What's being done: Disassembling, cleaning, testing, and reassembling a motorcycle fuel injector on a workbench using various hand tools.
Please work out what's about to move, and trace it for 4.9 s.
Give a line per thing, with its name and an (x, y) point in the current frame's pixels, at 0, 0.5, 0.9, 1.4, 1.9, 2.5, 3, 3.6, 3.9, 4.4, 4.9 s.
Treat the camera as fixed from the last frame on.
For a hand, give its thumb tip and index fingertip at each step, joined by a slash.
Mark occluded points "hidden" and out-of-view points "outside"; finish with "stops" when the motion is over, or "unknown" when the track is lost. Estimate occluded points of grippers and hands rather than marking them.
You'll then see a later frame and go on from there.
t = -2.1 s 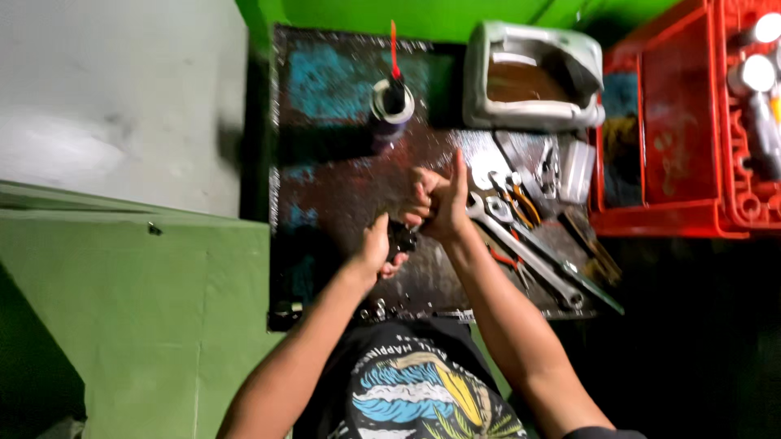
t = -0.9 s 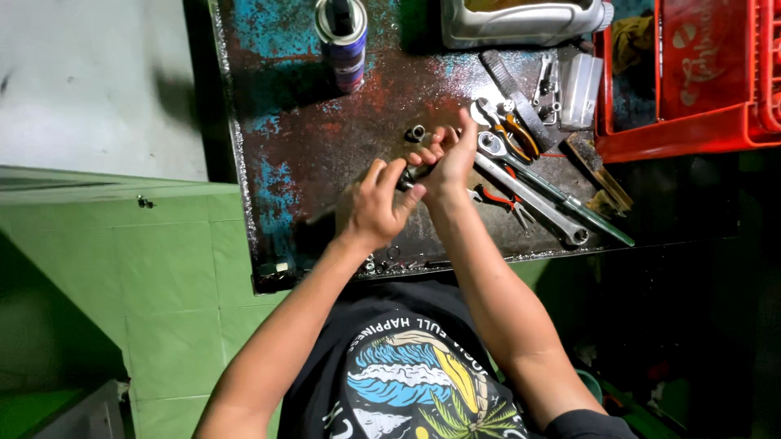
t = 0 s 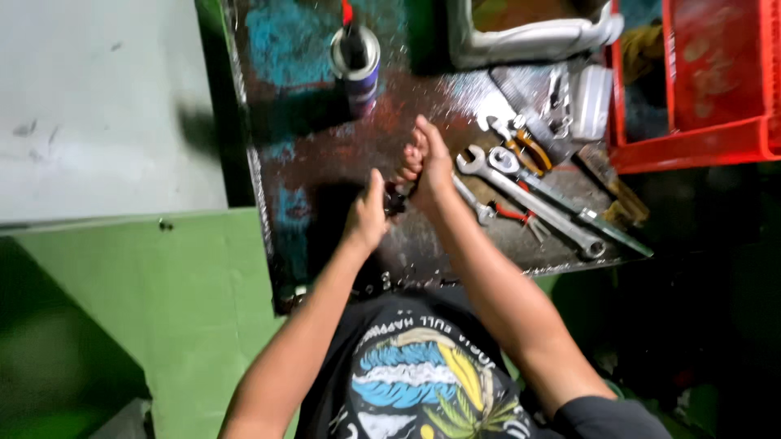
black fuel injector body: (389, 202) (388, 206) (373, 208) (372, 210) (339, 194) (316, 194) (312, 208) (312, 208) (312, 208) (314, 200) (288, 166)
silver cylindrical injector cap: hidden hidden (401, 191) (407, 202) (413, 193) (413, 206) (438, 211) (466, 220) (440, 232) (423, 236) (423, 236)
spray can with red straw: (358, 68) (358, 68) (358, 68) (358, 68) (358, 68) (358, 68) (358, 68) (358, 68) (358, 68) (358, 68) (353, 47)
left hand: (376, 172)/(397, 200) (379, 176)/(386, 202) (372, 177)/(384, 195) (376, 183)/(390, 204) (364, 197)/(349, 195) (357, 191)/(342, 181) (370, 180)/(367, 181) (386, 204)/(389, 199) (394, 208)/(392, 197) (348, 204)/(324, 173) (332, 175)/(313, 136)
right hand: (422, 115)/(409, 152) (435, 121)/(418, 152) (403, 213)/(398, 190) (402, 216)/(398, 194) (408, 210)/(420, 190) (409, 214)/(417, 197) (430, 219)/(439, 201) (454, 226)/(467, 210) (428, 237)/(435, 214) (452, 201)/(456, 182) (323, 68)/outside

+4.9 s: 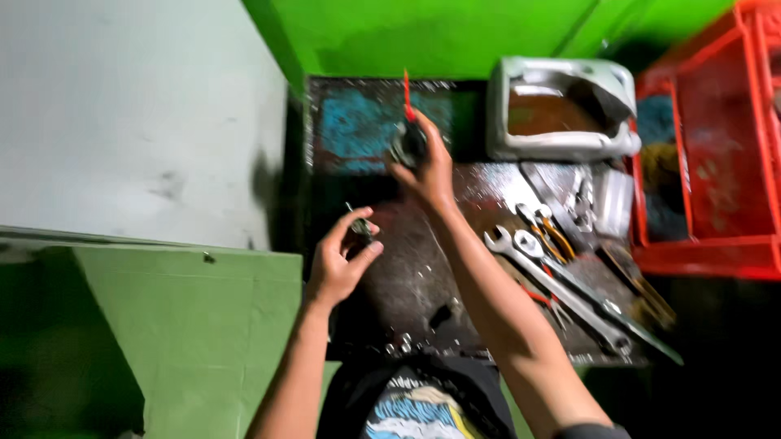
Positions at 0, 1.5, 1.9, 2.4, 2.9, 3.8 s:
black fuel injector body: (356, 238) (375, 245) (509, 312) (780, 334) (661, 258) (692, 334)
spray can with red straw: (410, 146) (415, 180) (411, 190) stops
digital dial gauge with yellow stem: hidden outside outside outside (691, 303) (716, 280)
left hand: (379, 245)/(369, 212) (383, 254)/(354, 221) (451, 262)/(472, 259) (668, 296)/(651, 268) (632, 230)/(617, 228) (653, 293)/(614, 276)
right hand: (385, 160)/(412, 113) (401, 205)/(424, 153) outside outside outside (678, 304)/(661, 290)

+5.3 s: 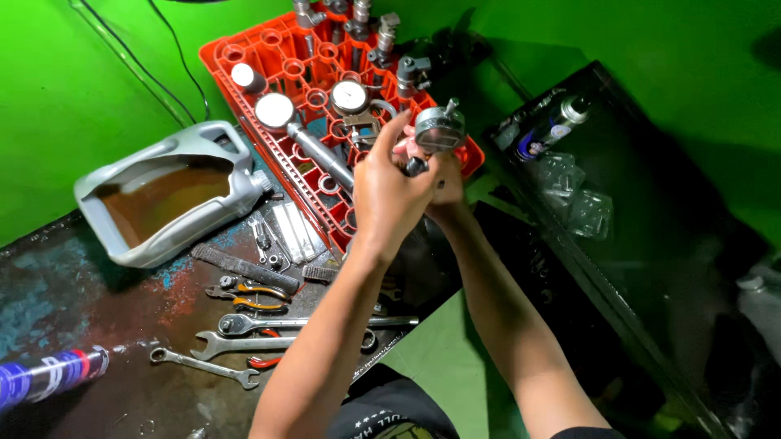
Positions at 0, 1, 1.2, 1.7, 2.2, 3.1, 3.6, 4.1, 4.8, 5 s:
black fuel injector body: (409, 171) (435, 102) (416, 112) (402, 164) (401, 161) (387, 122) (380, 149) (330, 323) outside outside
digital dial gauge with yellow stem: (437, 134) (442, 131) (444, 130) (436, 128) (436, 129) (437, 130) (434, 133) (439, 128) (36, 431) outside
left hand: (431, 160)/(409, 113) (447, 110)/(452, 104) (434, 118)/(438, 84) (430, 157)/(418, 103) (433, 152)/(422, 100) (427, 118)/(418, 95) (414, 146)/(402, 133) (342, 275)/(342, 263) (202, 426)/(196, 393) outside/(128, 438)
right hand: (398, 143)/(426, 134) (420, 160)/(416, 152) (419, 156)/(417, 158) (407, 154)/(407, 132) (423, 143)/(410, 134) (414, 149)/(412, 161) (413, 148)/(411, 136) (417, 140)/(407, 139) (44, 438)/(86, 411) outside

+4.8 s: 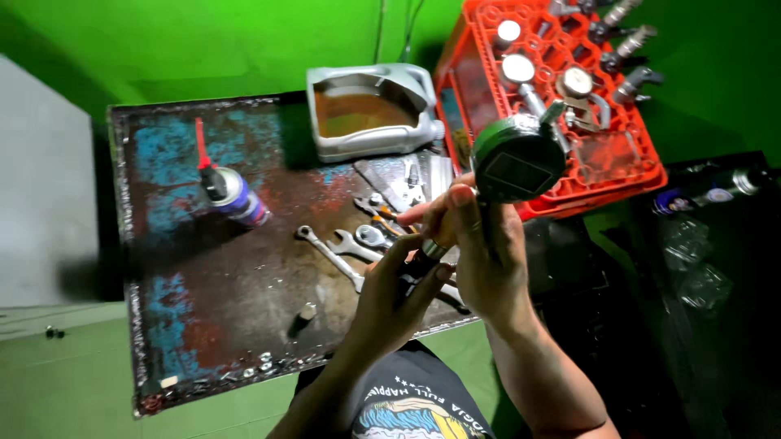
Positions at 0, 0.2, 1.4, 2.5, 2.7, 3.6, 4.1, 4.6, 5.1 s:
black fuel injector body: (411, 271) (357, 277) (181, 311) (203, 321) stops
silver cylindrical injector cap: (306, 313) (306, 313) (306, 313) (306, 313) (312, 306) (270, 290) (355, 277) (407, 254) (414, 242)
digital dial gauge with yellow stem: (500, 178) (431, 183) (251, 201) (418, 235) (428, 225) (425, 243) (411, 242) (448, 224) (494, 170)
left hand: (445, 270)/(436, 247) (395, 274)/(390, 253) (244, 291)/(243, 267) (264, 293)/(247, 281) (324, 316)/(306, 305) (275, 289)/(270, 283) (376, 276)/(374, 267) (426, 255)/(423, 242) (442, 236)/(437, 233)
right hand: (466, 194)/(450, 201) (391, 201)/(382, 208) (195, 224)/(202, 226) (398, 247)/(393, 262) (405, 240)/(403, 257) (412, 262)/(414, 275) (396, 274)/(407, 276) (428, 260)/(432, 257) (473, 201)/(457, 208)

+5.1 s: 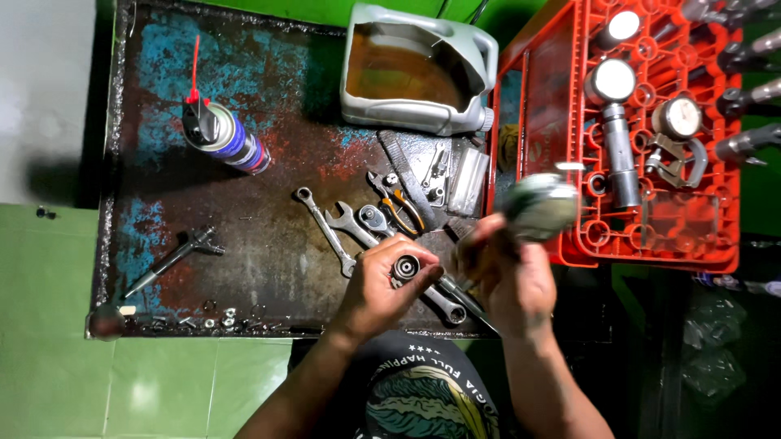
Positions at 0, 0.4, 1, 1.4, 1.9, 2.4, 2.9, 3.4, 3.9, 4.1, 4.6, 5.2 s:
silver cylindrical injector cap: (406, 267) (427, 280) (435, 287) (444, 285) (441, 280) (444, 286) (436, 276) (443, 278) (352, 270) (339, 272) (335, 269) (342, 281)
digital dial gauge with yellow stem: (531, 216) (526, 217) (539, 231) (564, 236) (576, 238) (571, 239) (563, 233) (580, 236) (707, 41) (676, 29) (658, 50) (628, 67)
left hand: (441, 268)/(438, 261) (469, 283)/(459, 255) (478, 265)/(486, 239) (497, 269)/(499, 251) (488, 249)/(473, 247) (499, 268)/(513, 266) (481, 274)/(467, 260) (485, 294)/(463, 280) (362, 277)/(362, 270) (349, 280)/(341, 274) (350, 283)/(335, 269) (353, 296)/(346, 271)
right hand: (491, 246)/(468, 246) (476, 222)/(453, 234) (481, 242)/(438, 247) (504, 239)/(433, 261) (512, 244)/(470, 228) (513, 253)/(472, 244) (509, 247)/(475, 239) (536, 238)/(501, 250) (661, 93)/(672, 108) (668, 68)/(664, 68) (654, 66)/(661, 68) (360, 293)/(355, 293)

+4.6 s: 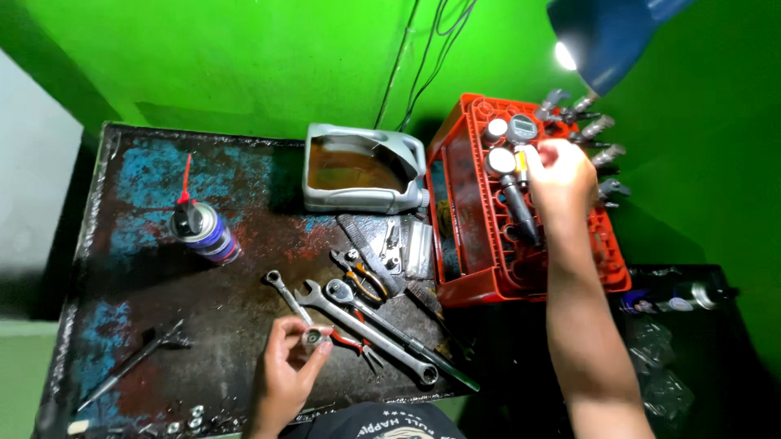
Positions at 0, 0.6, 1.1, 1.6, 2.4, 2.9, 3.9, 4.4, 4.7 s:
silver cylindrical injector cap: (312, 338) (320, 349) (205, 360) (206, 376) (215, 376) (222, 377) (222, 384) stops
digital dial gauge with yellow stem: (522, 143) (505, 153) hidden hidden hidden hidden hidden hidden hidden
left hand: (328, 348)/(313, 336) (331, 360)/(323, 337) (207, 370)/(205, 354) (216, 305)/(216, 307) (230, 357)/(228, 346) (221, 390)/(225, 366) (213, 398)/(223, 379) (230, 334)/(238, 325) (237, 325)/(248, 316)
right hand: (525, 152)/(531, 153) (337, 364)/(332, 366) (283, 384)/(284, 371) (259, 401)/(267, 395) (268, 342)/(273, 339) (242, 373)/(247, 368) (361, 366)/(372, 357) (356, 376)/(369, 369) (351, 376)/(365, 368)

